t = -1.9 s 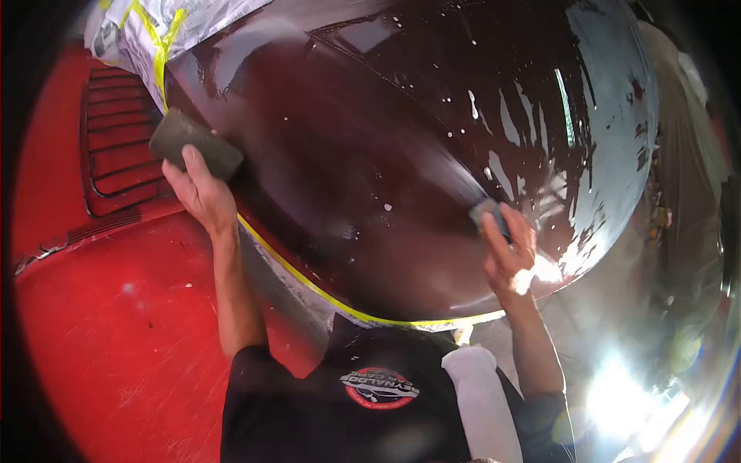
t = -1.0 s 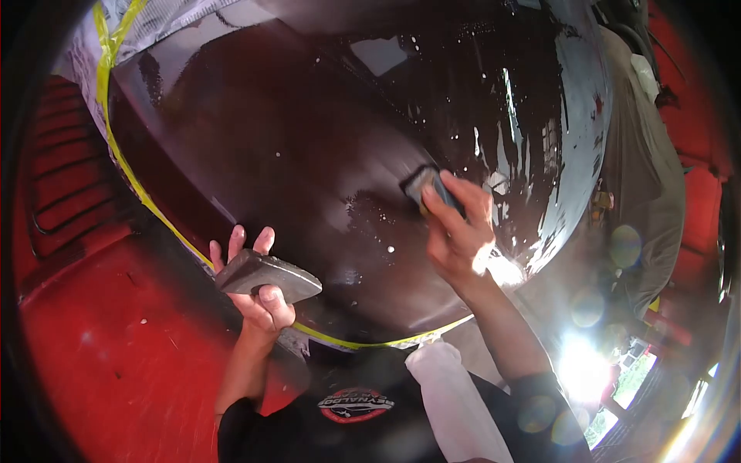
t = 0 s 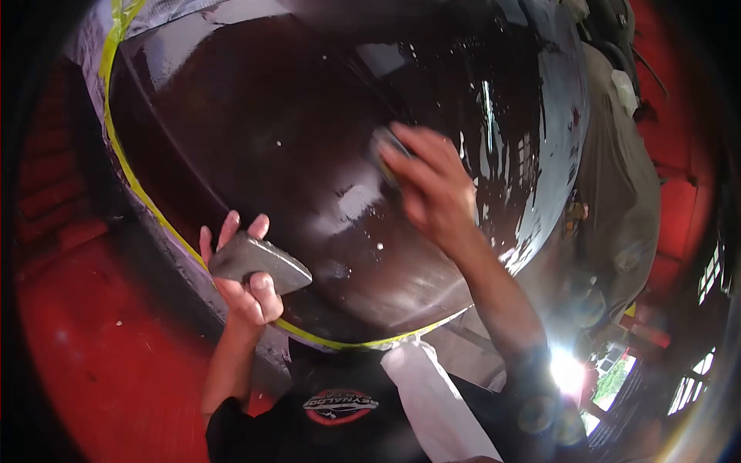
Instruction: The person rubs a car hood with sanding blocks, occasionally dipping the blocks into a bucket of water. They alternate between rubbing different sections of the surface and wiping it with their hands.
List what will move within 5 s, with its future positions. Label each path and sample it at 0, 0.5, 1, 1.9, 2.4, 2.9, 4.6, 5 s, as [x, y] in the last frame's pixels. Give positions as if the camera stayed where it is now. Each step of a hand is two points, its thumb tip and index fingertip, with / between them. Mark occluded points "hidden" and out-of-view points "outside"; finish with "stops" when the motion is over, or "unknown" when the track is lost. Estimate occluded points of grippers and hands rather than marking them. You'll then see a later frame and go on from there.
flat dark grey rubber block: [259, 263] [257, 277] [466, 289] [457, 288] [452, 287] hidden hidden hidden
small sandpaper-wrapped sanding block: [391, 152] [493, 237] [468, 265] [457, 277] [479, 289] [517, 308] [415, 182] [420, 185]
left hand: [261, 267]/[230, 228] [255, 284]/[220, 242] [464, 287]/[473, 278] [484, 269]/[496, 261] [452, 293]/[459, 278] [414, 330]/[428, 325] outside outside
right hand: [402, 168]/[384, 148] [483, 248]/[494, 233] [493, 295]/[496, 292] [454, 281]/[459, 274] [459, 282]/[459, 279] [514, 306]/[520, 301] [412, 197]/[407, 173] [419, 194]/[410, 175]

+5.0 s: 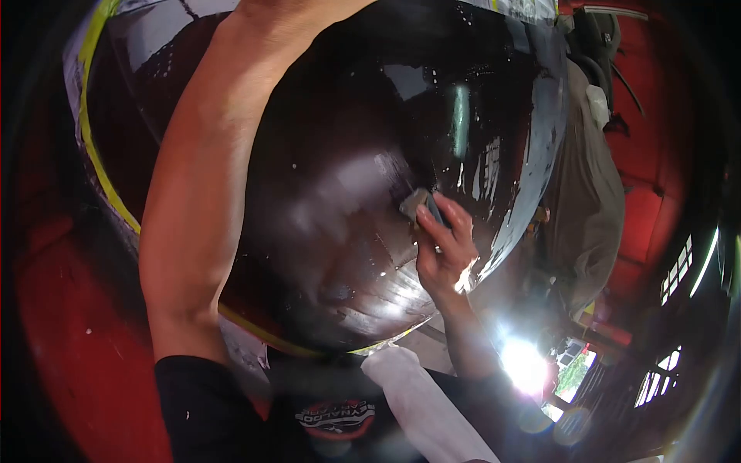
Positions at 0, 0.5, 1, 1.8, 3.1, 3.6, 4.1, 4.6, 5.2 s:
small sandpaper-wrapped sanding block: [423, 210] [413, 173] [406, 160] [412, 183] [396, 158] [415, 193] [411, 192] [420, 189] [424, 205]
right hand: [418, 216]/[416, 201] [405, 194]/[411, 172] [402, 187]/[406, 165] [421, 197]/[409, 179] [401, 178]/[393, 155] [414, 208]/[411, 190] [417, 210]/[411, 191] [419, 206]/[421, 185] [416, 218]/[424, 199]

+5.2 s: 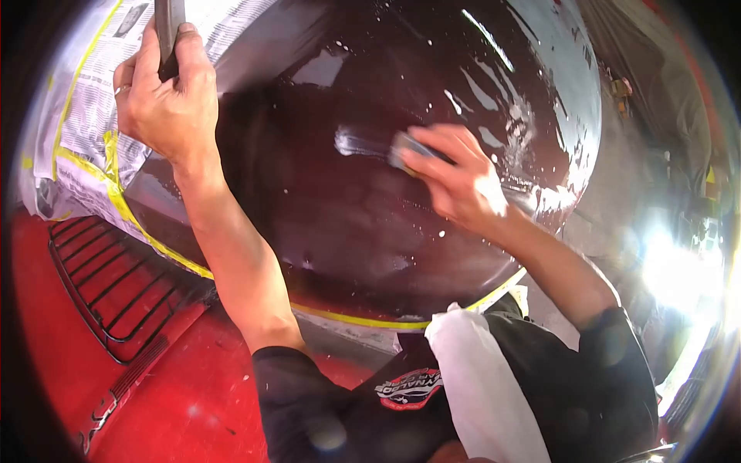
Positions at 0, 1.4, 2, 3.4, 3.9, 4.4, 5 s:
flat dark grey rubber block: [169, 32] [436, 141] [343, 272] [332, 286] [332, 284] [330, 283] [331, 277]
small sandpaper-wrapped sanding block: [415, 153] [554, 160] [524, 187] [361, 143] [374, 140] [407, 155] [317, 138]
left hand: [195, 25]/[166, 22] [429, 169]/[435, 140] [353, 271]/[317, 263] [346, 287]/[312, 276] [343, 281]/[310, 270] [344, 282]/[303, 276] [342, 279]/[313, 271]
right hand: [423, 167]/[402, 150] [550, 173]/[555, 156] [523, 200]/[526, 185] [383, 153]/[353, 147] [390, 154]/[363, 143] [418, 161]/[395, 160] [337, 147]/[306, 140]

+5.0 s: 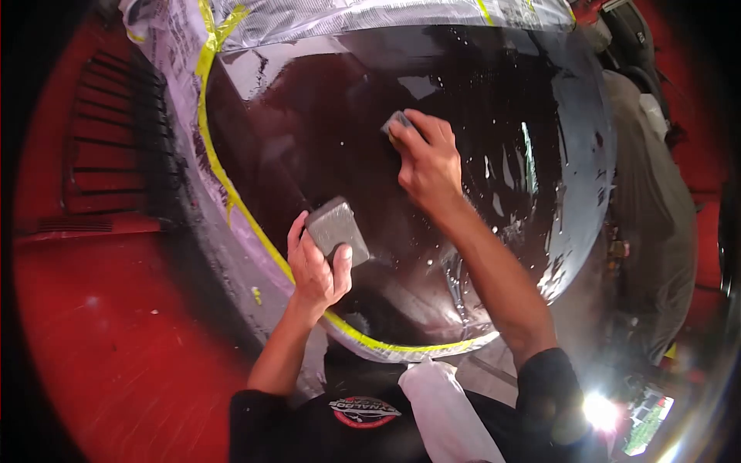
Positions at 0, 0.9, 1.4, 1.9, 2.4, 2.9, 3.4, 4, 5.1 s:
flat dark grey rubber block: [337, 233] [504, 257] [514, 297] [312, 80] [439, 249] [504, 335] [344, 224] [482, 336] hidden
small sandpaper-wrapped sanding block: [398, 126] [540, 308] [536, 340] [495, 353] [465, 370] [462, 379] [447, 370] [464, 366] [425, 390]
left hand: [343, 241]/[327, 217] [486, 273]/[501, 256] [506, 308]/[513, 298] [302, 102]/[303, 75] [426, 259]/[418, 259] [484, 339]/[500, 329] [340, 236]/[339, 216] [470, 349]/[480, 334] [250, 211]/[238, 192]
right hand: [404, 143]/[393, 121] [535, 315]/[542, 304] [531, 345]/[538, 336] [492, 357]/[498, 349] [462, 371]/[466, 363] [457, 380]/[465, 372] [440, 371]/[447, 363] [461, 370]/[468, 360] [422, 389]/[425, 380]

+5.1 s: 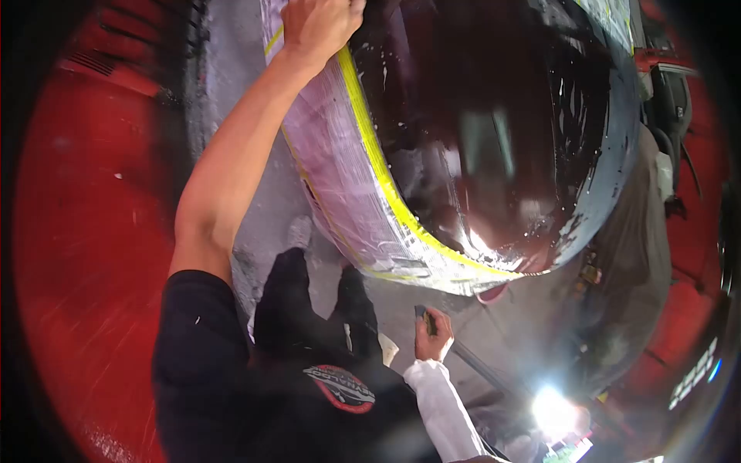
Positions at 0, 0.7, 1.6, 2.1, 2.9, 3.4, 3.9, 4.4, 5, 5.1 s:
flat dark grey rubber block: hidden [446, 242] [484, 292] hidden hidden hidden hidden hidden hidden hidden
small sandpaper-wrapped sanding block: [425, 317] [446, 315] [508, 315] [444, 246] [444, 217] [444, 199] [445, 230] [447, 233] [447, 217] [444, 207]
left hand: outside [445, 256]/[464, 226] [464, 300]/[479, 284] [289, 280]/[285, 270] [294, 280]/[295, 265] stops
right hand: [421, 315]/[428, 305] [442, 316]/[453, 303] [502, 314]/[521, 304] [439, 250]/[440, 237] [442, 225]/[433, 211] [444, 215]/[436, 198] [440, 232]/[438, 223] [441, 235]/[438, 225] [449, 225]/[438, 215] [446, 219]/[433, 208]

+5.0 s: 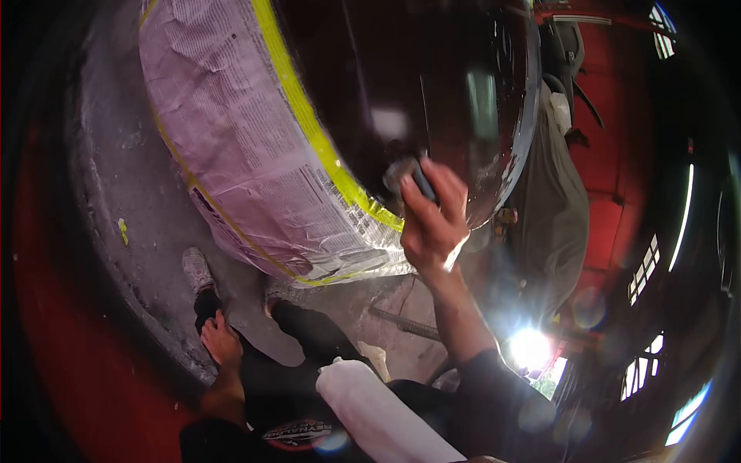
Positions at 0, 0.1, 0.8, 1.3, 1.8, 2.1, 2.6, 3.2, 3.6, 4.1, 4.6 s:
small sandpaper-wrapped sanding block: [410, 179] [406, 166] [411, 198] [402, 204] [408, 175] [409, 185] [410, 130] [410, 123] [410, 167] [417, 119] [414, 184]
right hand: [409, 190]/[402, 177] [407, 183]/[395, 168] [408, 202]/[399, 191] [401, 211]/[393, 201] [400, 192]/[399, 175] [398, 195]/[398, 178] [401, 152]/[402, 127] [408, 141]/[407, 118] [402, 184]/[401, 168] [415, 141]/[416, 113] [406, 189]/[404, 175]

